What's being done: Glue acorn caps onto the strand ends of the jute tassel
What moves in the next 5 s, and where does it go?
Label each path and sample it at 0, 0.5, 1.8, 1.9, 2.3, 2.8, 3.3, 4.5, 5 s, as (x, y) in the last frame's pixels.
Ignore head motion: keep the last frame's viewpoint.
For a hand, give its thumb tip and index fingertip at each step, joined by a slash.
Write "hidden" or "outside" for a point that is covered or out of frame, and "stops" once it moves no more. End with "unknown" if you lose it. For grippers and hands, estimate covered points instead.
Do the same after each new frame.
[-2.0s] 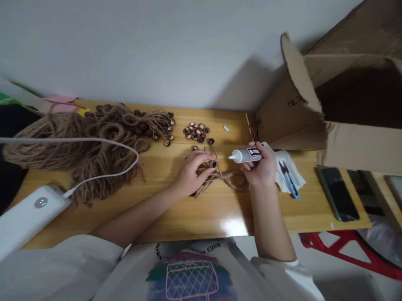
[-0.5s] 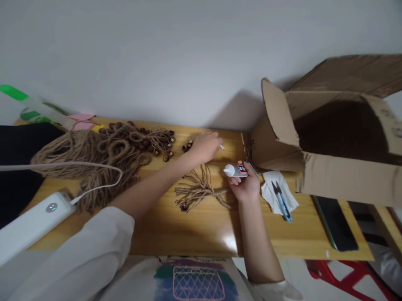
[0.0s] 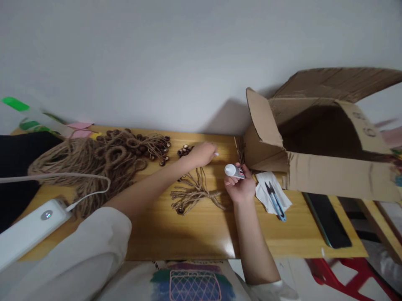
small white glue cap: (216, 154) (206, 179) (206, 187) (206, 187) (206, 187) (206, 187) (206, 187) (203, 186) (201, 182)
left hand: (216, 154)/(215, 155) (208, 180)/(200, 180) (208, 186)/(200, 187) (208, 186)/(201, 187) (208, 186)/(201, 187) (207, 185)/(200, 186) (207, 186)/(201, 186) (206, 186)/(198, 186) (205, 189)/(199, 177)

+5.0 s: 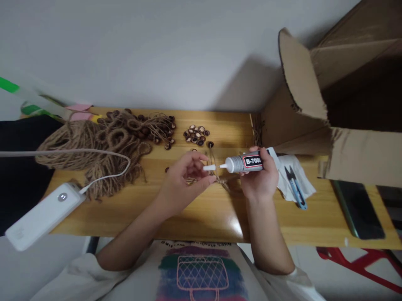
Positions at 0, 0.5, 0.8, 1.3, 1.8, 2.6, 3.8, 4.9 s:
B-7000 glue tube: (247, 163) (241, 147) (239, 140) (238, 149) stops
small white glue cap: (210, 168) (219, 136) (223, 123) (221, 127) stops
dark brown acorn cap: (167, 170) (167, 170) (167, 170) (167, 170) (168, 170) (167, 171) (192, 175) (192, 174)
jute tassel with ring: (217, 180) (217, 180) (217, 180) (217, 180) (213, 176) (209, 180) (211, 199) (212, 202)
left hand: (215, 177)/(207, 164) (173, 171)/(177, 167) (160, 169)/(165, 167) (148, 176)/(155, 172) (164, 178)/(167, 166) (166, 176)/(169, 172) (190, 179)/(195, 173) (190, 179)/(195, 173)

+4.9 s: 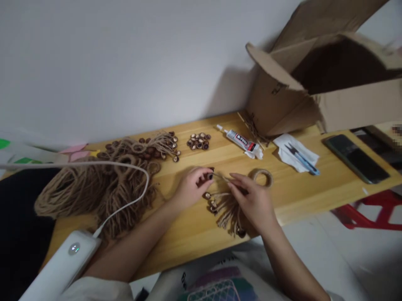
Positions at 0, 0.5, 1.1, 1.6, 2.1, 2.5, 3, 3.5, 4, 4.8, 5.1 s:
dark brown acorn cap: (209, 176) (206, 173) (209, 177) (210, 176) (209, 175) (211, 178) (212, 181) stops
jute tassel with ring: (236, 201) (236, 201) (231, 198) (232, 206) (231, 208) (231, 203) stops
left hand: (210, 181)/(212, 174) (210, 179)/(209, 171) (210, 181)/(213, 174) (211, 180)/(212, 173) (211, 180)/(211, 173) (211, 183)/(214, 174) (214, 185)/(216, 177) (214, 185)/(219, 177) stops
right hand: (230, 184)/(227, 177) (230, 186)/(227, 185) (226, 180)/(224, 179) (225, 198)/(222, 196) (223, 205)/(218, 204) (225, 188)/(223, 188) (222, 186)/(220, 185) (221, 186)/(219, 186) (221, 186)/(219, 185) (220, 187)/(215, 184) (220, 188)/(214, 185)

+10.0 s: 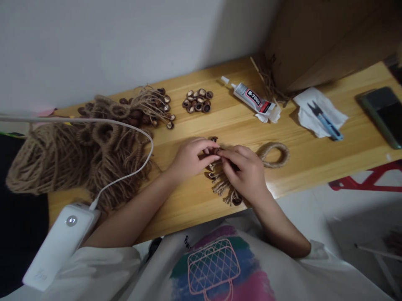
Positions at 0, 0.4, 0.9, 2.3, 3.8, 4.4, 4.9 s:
right hand: (224, 159)/(215, 154) (227, 158)/(219, 153) (226, 158)/(220, 155) (225, 159)/(217, 154) (225, 159)/(216, 154) (224, 157)/(218, 152) (224, 154)/(219, 141)

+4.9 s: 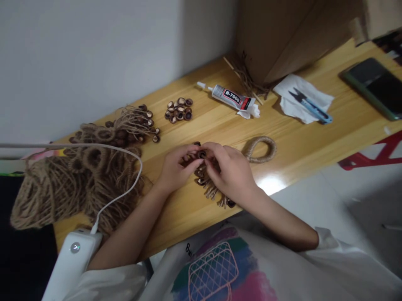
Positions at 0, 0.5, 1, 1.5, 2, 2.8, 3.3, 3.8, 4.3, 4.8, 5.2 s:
jute tassel with ring: (224, 175) (223, 176) (222, 176) (216, 177) (211, 177) stops
right hand: (207, 159)/(201, 148) (208, 163)/(202, 160) (209, 163)/(200, 159) (208, 164)/(199, 161) stops

